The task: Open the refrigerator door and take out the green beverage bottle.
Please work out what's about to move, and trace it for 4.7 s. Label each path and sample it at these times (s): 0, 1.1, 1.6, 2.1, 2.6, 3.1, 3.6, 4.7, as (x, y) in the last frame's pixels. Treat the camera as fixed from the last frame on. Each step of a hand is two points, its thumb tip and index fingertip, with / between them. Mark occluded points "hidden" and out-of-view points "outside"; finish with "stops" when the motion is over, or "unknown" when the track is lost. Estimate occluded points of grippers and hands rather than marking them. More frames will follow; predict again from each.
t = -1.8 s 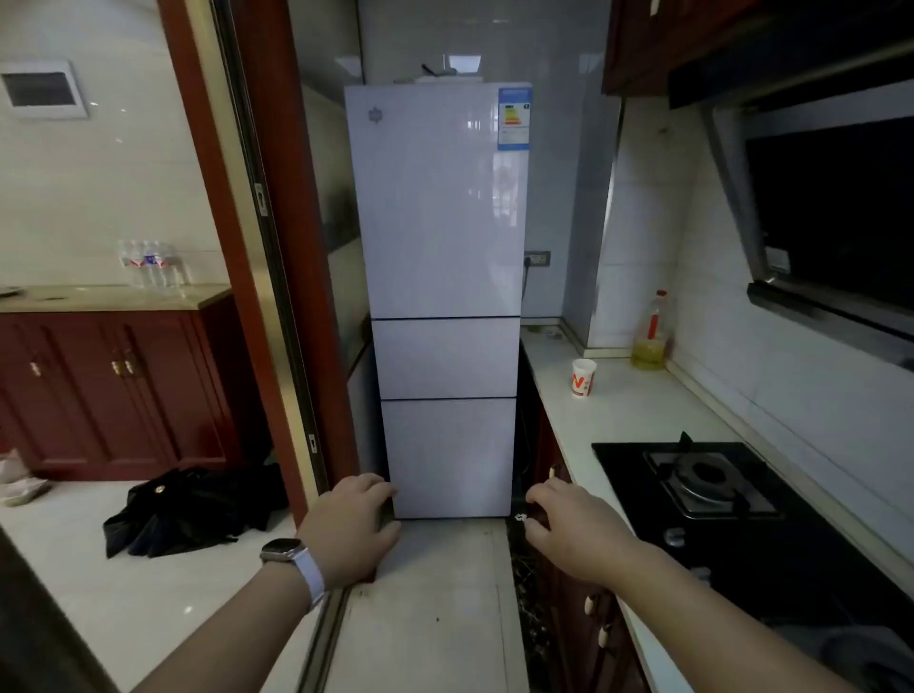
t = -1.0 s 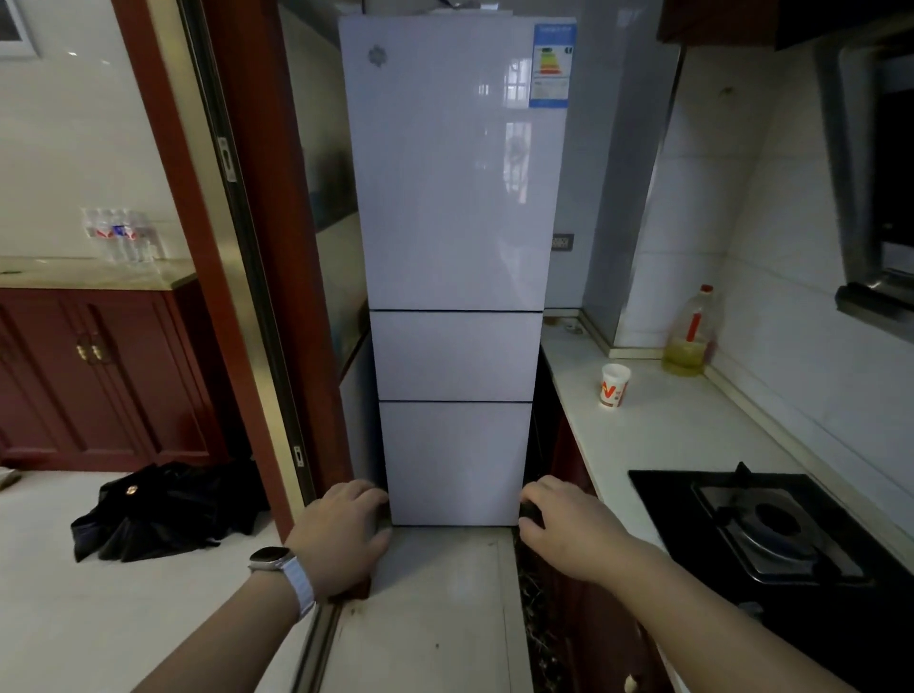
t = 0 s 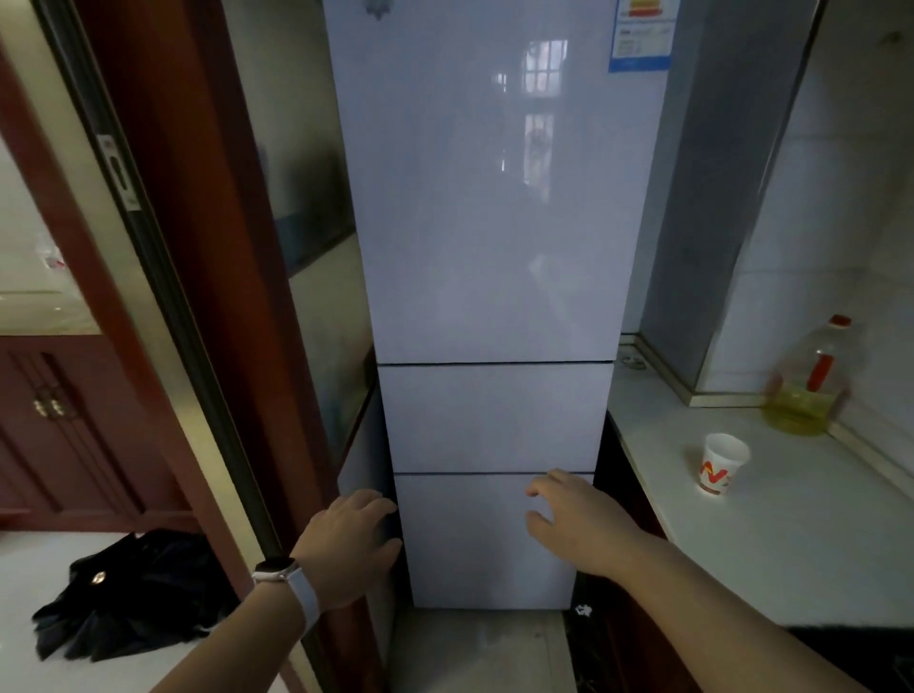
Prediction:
upper refrigerator door: (497, 164) (497, 164) (472, 176) (476, 177) (478, 182) (497, 168) (521, 166) (741, 171)
left hand: (403, 534)/(401, 494) (392, 283)/(365, 274) (383, 266)/(372, 267) (381, 255)/(369, 267) (381, 274)/(370, 287) (398, 309)/(389, 327) (426, 302)/(419, 283) (726, 387)/(708, 299)
right hand: (524, 507)/(524, 481) (450, 300)/(444, 289) (424, 286)/(410, 261) (428, 286)/(412, 259) (434, 309)/(414, 276) (455, 353)/(440, 313) (443, 344)/(467, 277) (752, 417)/(897, 347)

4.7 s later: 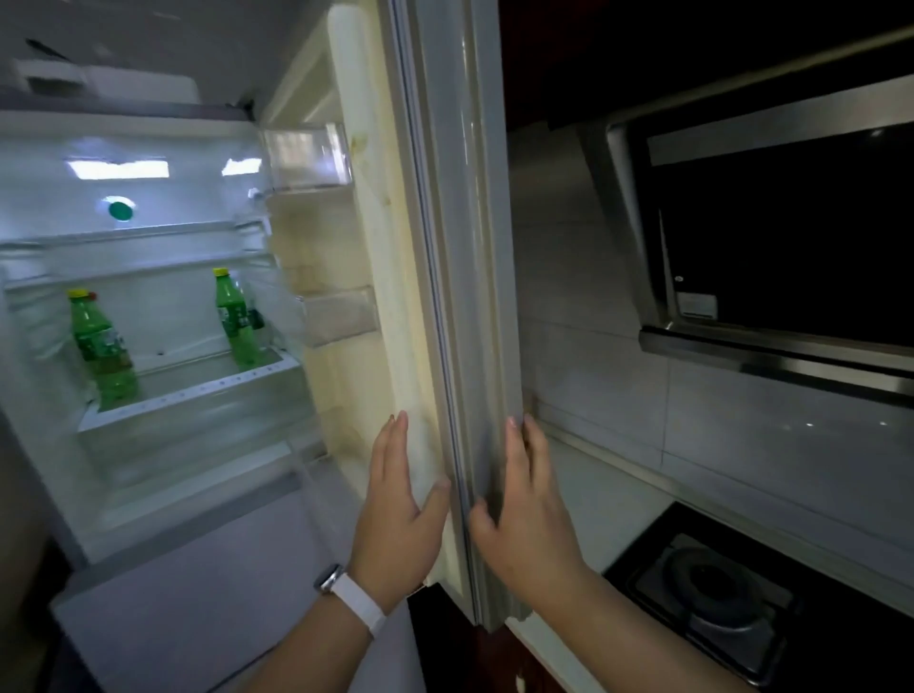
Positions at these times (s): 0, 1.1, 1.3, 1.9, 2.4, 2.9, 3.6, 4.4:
upper refrigerator door: (393, 293) (441, 286) (453, 288) (467, 297) stops
left hand: (445, 475)/(404, 408) (528, 442)/(504, 384) (455, 476)/(448, 438) (205, 534)/(205, 522) (178, 456)/(181, 443) (196, 385)/(191, 373) (241, 316)/(220, 312) (236, 318)/(218, 305)
right hand: (470, 494)/(522, 415) (574, 410)/(594, 358) (531, 415)/(516, 397) (269, 482)/(282, 476) (226, 432)/(236, 419) (228, 381)/(236, 372) (232, 336)/(236, 341) (233, 348)/(224, 350)

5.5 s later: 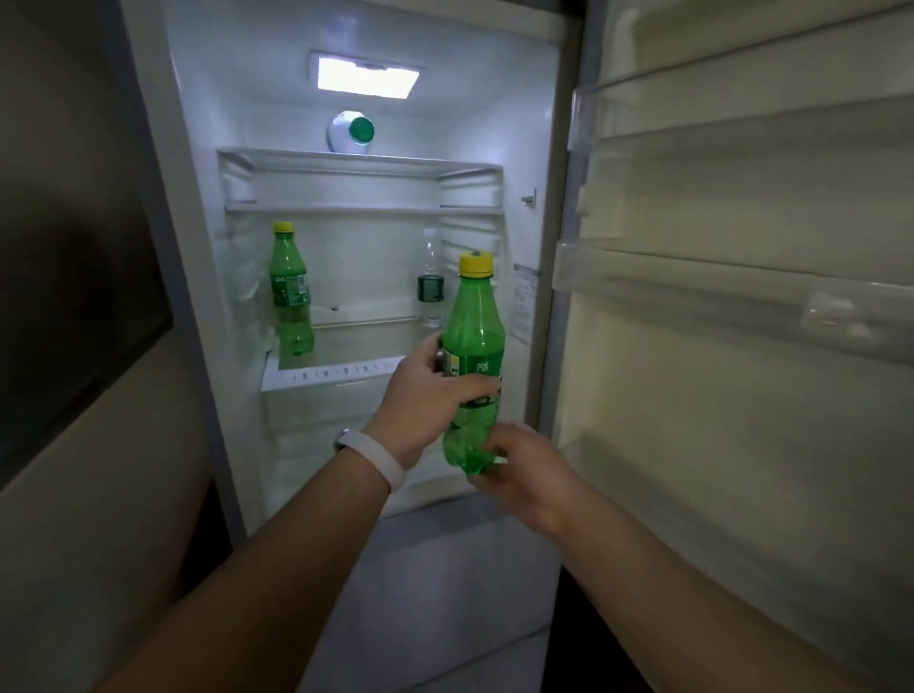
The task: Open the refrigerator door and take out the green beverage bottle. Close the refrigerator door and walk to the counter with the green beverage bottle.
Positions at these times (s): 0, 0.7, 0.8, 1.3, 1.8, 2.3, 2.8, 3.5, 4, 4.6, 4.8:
upper refrigerator door: (743, 314) (743, 314) (743, 314) (743, 314) (743, 314) (799, 267) (746, 342) (598, 353) (500, 328) (418, 294) (409, 300)
green beverage bottle: (473, 366) (760, 466) (835, 503) outside outside outside hidden hidden outside outside (269, 658)
yellow bottle cap: (476, 264) (823, 305) outside outside outside hidden hidden hidden hidden (203, 571) (230, 508)
left hand: (496, 383)/(480, 349) (810, 496)/(761, 437) (895, 539)/(842, 473) outside outside outside unknown
right hand: (479, 450)/(460, 433) (773, 593)/(725, 569) (849, 644)/(782, 609) outside outside outside outside outside outside/(375, 664) (388, 574)/(356, 494) (374, 544)/(342, 476)

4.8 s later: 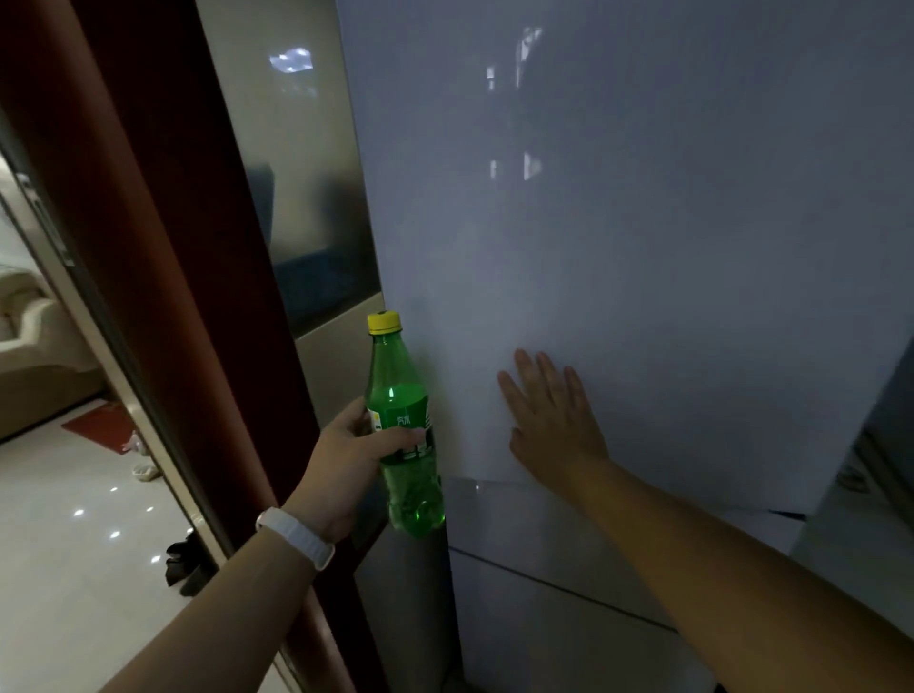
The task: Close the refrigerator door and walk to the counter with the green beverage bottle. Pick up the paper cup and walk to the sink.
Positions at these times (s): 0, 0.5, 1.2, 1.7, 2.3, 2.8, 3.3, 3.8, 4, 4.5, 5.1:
upper refrigerator door: (614, 229) (653, 202) (771, 444) (771, 444) (771, 444) (771, 444) (771, 444) (771, 444) (771, 444) (771, 444) hidden
green beverage bottle: (401, 426) (449, 373) (490, 364) (663, 417) outside outside outside outside outside outside outside
yellow bottle cap: (384, 323) (441, 292) (490, 277) (680, 305) outside outside outside outside outside outside outside
left hand: (421, 440)/(409, 408) (464, 386)/(460, 358) (503, 374)/(503, 345) (673, 439)/(678, 405) outside outside outside outside outside outside outside
right hand: (525, 433)/(514, 370) (545, 415)/(527, 357) (533, 405)/(541, 372) (664, 496)/(657, 486) outside outside outside outside outside outside outside

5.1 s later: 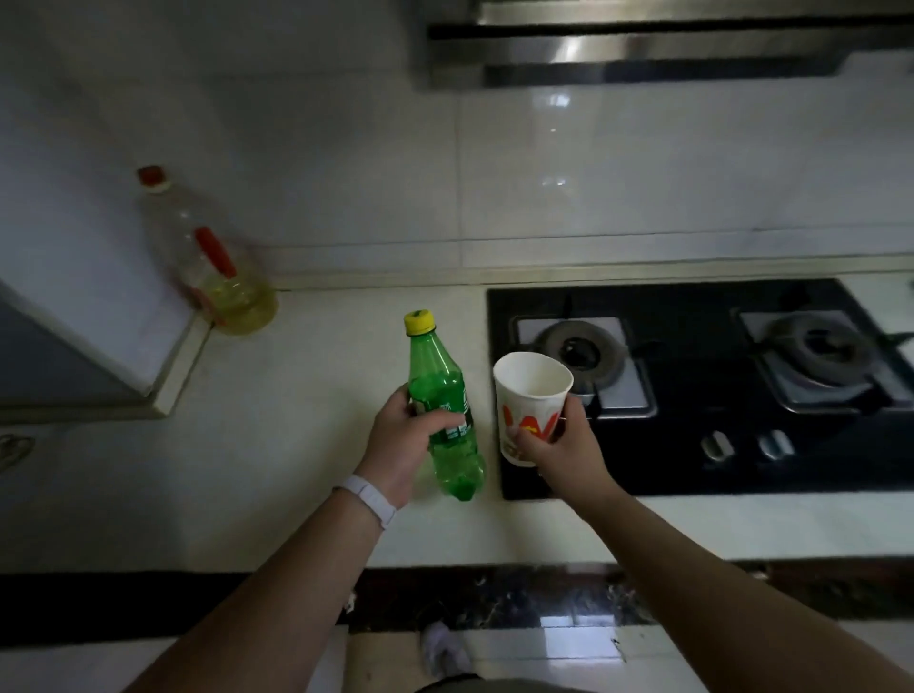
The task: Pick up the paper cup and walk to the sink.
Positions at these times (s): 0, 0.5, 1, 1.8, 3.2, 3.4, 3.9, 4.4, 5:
green beverage bottle: (441, 409) (793, 464) outside outside outside outside outside outside outside
yellow bottle cap: (418, 321) (810, 354) outside outside outside outside outside outside outside
white paper cup with red logo: (530, 407) outside outside outside outside outside outside outside outside
left hand: (462, 421)/(452, 389) (819, 489)/(814, 451) outside outside outside outside outside outside outside
right hand: (510, 432)/(540, 392) (892, 523)/outside outside outside outside outside outside outside outside

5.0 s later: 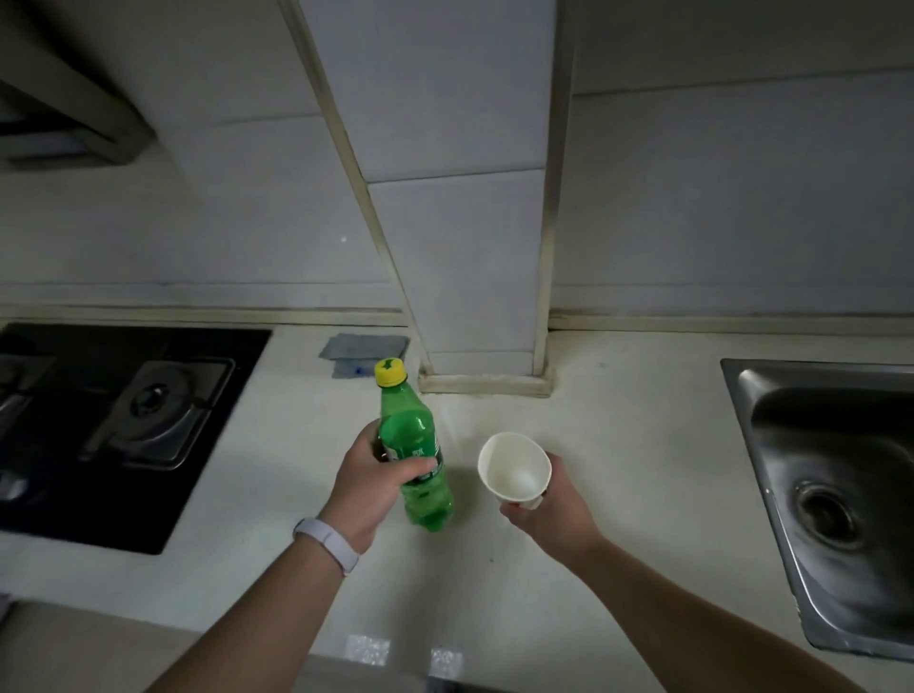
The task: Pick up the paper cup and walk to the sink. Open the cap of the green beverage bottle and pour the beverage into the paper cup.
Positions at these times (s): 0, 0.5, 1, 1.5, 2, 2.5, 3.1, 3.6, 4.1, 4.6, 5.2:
green beverage bottle: (411, 447) (421, 450) (418, 440) (408, 442) (407, 437) (412, 439) (413, 440) (408, 443) (405, 442) (398, 445) (387, 453)
yellow bottle cap: (390, 372) (404, 371) (435, 361) (449, 398) (447, 393) (451, 385) (445, 381) (439, 383) (450, 376) (452, 382) (505, 403)
left hand: (433, 466)/(417, 430) (443, 472)/(430, 435) (439, 471)/(430, 417) (421, 465)/(415, 398) (414, 458)/(413, 400) (425, 462)/(423, 409) (429, 461)/(427, 415) (424, 462)/(426, 413) (422, 466)/(424, 406) (417, 471)/(420, 413) (390, 478)/(403, 427)
right hand: (503, 513)/(528, 462) (512, 528)/(531, 474) (576, 435)/(572, 429) (435, 373)/(460, 386) (438, 405)/(439, 396) (437, 393)/(443, 385) (430, 392)/(436, 383) (444, 405)/(421, 393) (427, 378)/(458, 374) (440, 395)/(430, 375) (490, 415)/(497, 393)

